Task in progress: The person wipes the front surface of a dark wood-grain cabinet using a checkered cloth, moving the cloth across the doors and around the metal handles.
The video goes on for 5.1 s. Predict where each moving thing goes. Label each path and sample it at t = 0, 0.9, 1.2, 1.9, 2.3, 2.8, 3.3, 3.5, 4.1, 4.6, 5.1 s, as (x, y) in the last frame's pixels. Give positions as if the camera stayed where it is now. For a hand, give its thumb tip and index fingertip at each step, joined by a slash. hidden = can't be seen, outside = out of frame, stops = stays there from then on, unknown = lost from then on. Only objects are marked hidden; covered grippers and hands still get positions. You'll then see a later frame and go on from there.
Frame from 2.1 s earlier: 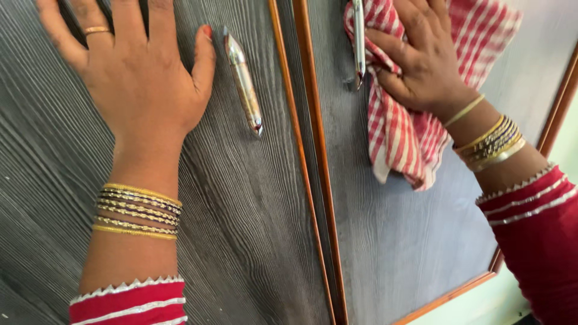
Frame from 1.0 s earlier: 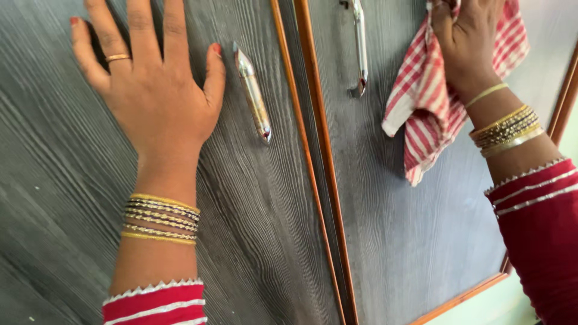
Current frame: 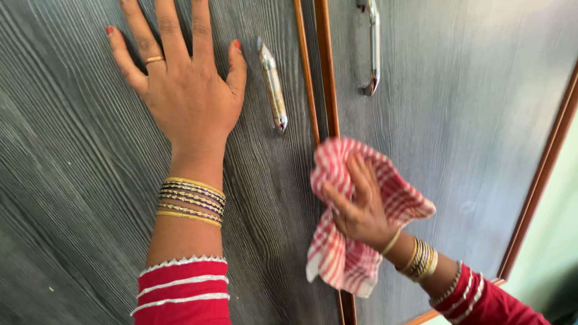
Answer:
red and white checkered cloth: (361, 209) (336, 118) (338, 116) (343, 152) (346, 155) (365, 111) (356, 233) (329, 241) (302, 133) (298, 188) (285, 220)
left hand: (235, 43)/outside (235, 45)/outside (234, 51)/outside (233, 45)/outside (228, 44)/outside (231, 44)/outside (226, 40)/outside (227, 38)/outside (211, 43)/outside (209, 51)/(186, 7) (224, 79)/(201, 40)
right hand: (331, 200)/(322, 186) (281, 76)/(277, 36) (288, 78)/(283, 34) (306, 128)/(292, 87) (340, 127)/(311, 99) (346, 70)/(340, 28) (334, 211)/(328, 192) (305, 229)/(300, 211) (253, 110)/(244, 52) (264, 166)/(254, 127) (230, 219)/(233, 175)

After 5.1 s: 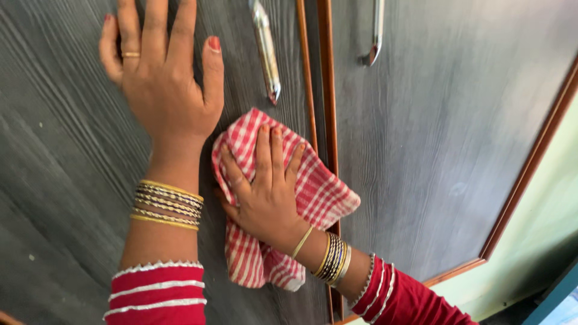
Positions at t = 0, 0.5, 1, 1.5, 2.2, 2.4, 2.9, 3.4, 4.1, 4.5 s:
red and white checkered cloth: (275, 194) (277, 197) (254, 198) (239, 226) (235, 213) (242, 231) (242, 231) (248, 216) (184, 177) (177, 149)
left hand: (212, 37)/outside (278, 204)/(250, 141) (252, 168)/(226, 120) (286, 204)/(267, 164) (260, 189)/(215, 158) (290, 209)/(285, 170) (291, 209)/(303, 184) (289, 195)/(268, 146) (205, 136)/(175, 95) (209, 100)/(184, 50)
right hand: (219, 192)/(222, 146) (238, 213)/(225, 150) (299, 157)/(293, 121) (302, 158)/(297, 129) (308, 151)/(315, 115) (307, 154)/(313, 117) (303, 156)/(306, 121) (303, 153)/(307, 117) (305, 153)/(308, 119) (306, 153)/(310, 121)

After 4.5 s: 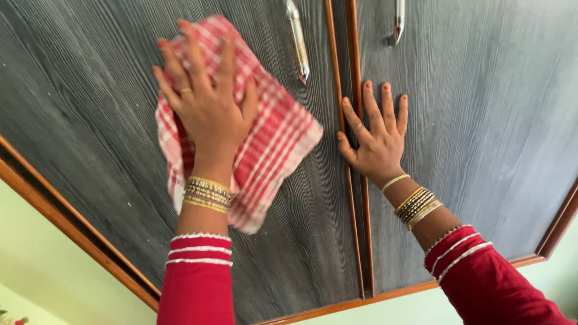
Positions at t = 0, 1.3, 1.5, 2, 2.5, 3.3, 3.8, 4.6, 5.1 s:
red and white checkered cloth: (230, 125) (211, 55) (179, 70) (109, 103) (50, 131) (173, 236) (279, 188) (212, 147) (273, 153)
left hand: (256, 84)/(237, 43) (245, 8)/outside unknown

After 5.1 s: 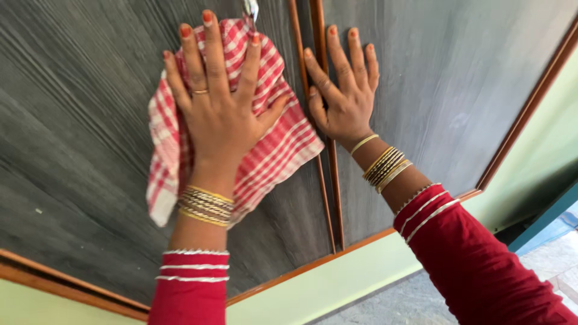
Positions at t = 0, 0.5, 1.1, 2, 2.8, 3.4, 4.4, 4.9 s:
red and white checkered cloth: (228, 122) (281, 193) (167, 243) (240, 205) (144, 121) (135, 53) hidden hidden
left hand: (281, 104)/(252, 42) (320, 172)/(316, 144) (186, 213)/(147, 198) (271, 179)/(227, 158) (162, 67)/(78, 10) outside unknown
right hand: (316, 85)/(307, 53) (326, 88)/(309, 51) (331, 85)/(315, 49) (299, 97)/(305, 52) (303, 93)/(302, 59) stops

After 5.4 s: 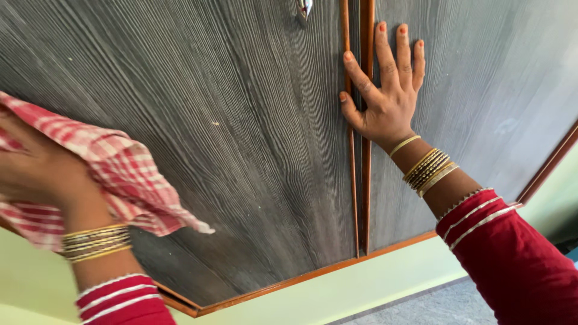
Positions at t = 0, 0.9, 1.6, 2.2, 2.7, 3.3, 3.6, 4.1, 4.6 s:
red and white checkered cloth: (90, 173) (303, 152) (220, 213) (209, 255) (314, 183) (376, 168) (375, 145) (373, 171) (415, 117)
left hand: (16, 104)/(6, 135) (339, 119)/(325, 83) (249, 186)/(210, 165) (192, 223)/(158, 230) (336, 160)/(310, 132) (374, 153)/(328, 121) (364, 151)/(303, 105) (315, 54)/outside (303, 48)/(256, 1)
right hand: (344, 92)/(344, 55) (340, 90)/(343, 54) (344, 91)/(345, 52) (350, 90)/(354, 51) (345, 90)/(346, 55) (309, 190)/(320, 143) (320, 143)/(325, 105) (339, 168)/(333, 146) (352, 116)/(371, 83)

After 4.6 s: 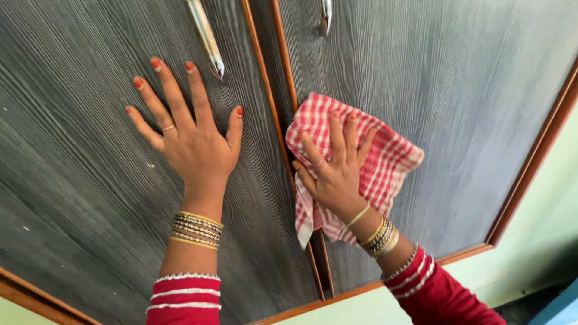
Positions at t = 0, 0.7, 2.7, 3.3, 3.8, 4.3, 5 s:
red and white checkered cloth: (348, 164) (402, 112) (522, 7) (391, 161) (330, 133) (328, 183) (286, 167)
left hand: (237, 103)/(189, 66) (233, 108)/(191, 68) (228, 109)/(189, 70) (228, 106)/(191, 71) (228, 108)/(191, 74) (228, 106)/(192, 72) (220, 136)/(198, 98)
right hand: (294, 161)/(302, 133) (348, 103)/(350, 70) outside (369, 142)/(377, 117) (282, 147)/(272, 117) (287, 189)/(272, 164) (266, 125)/(268, 84)

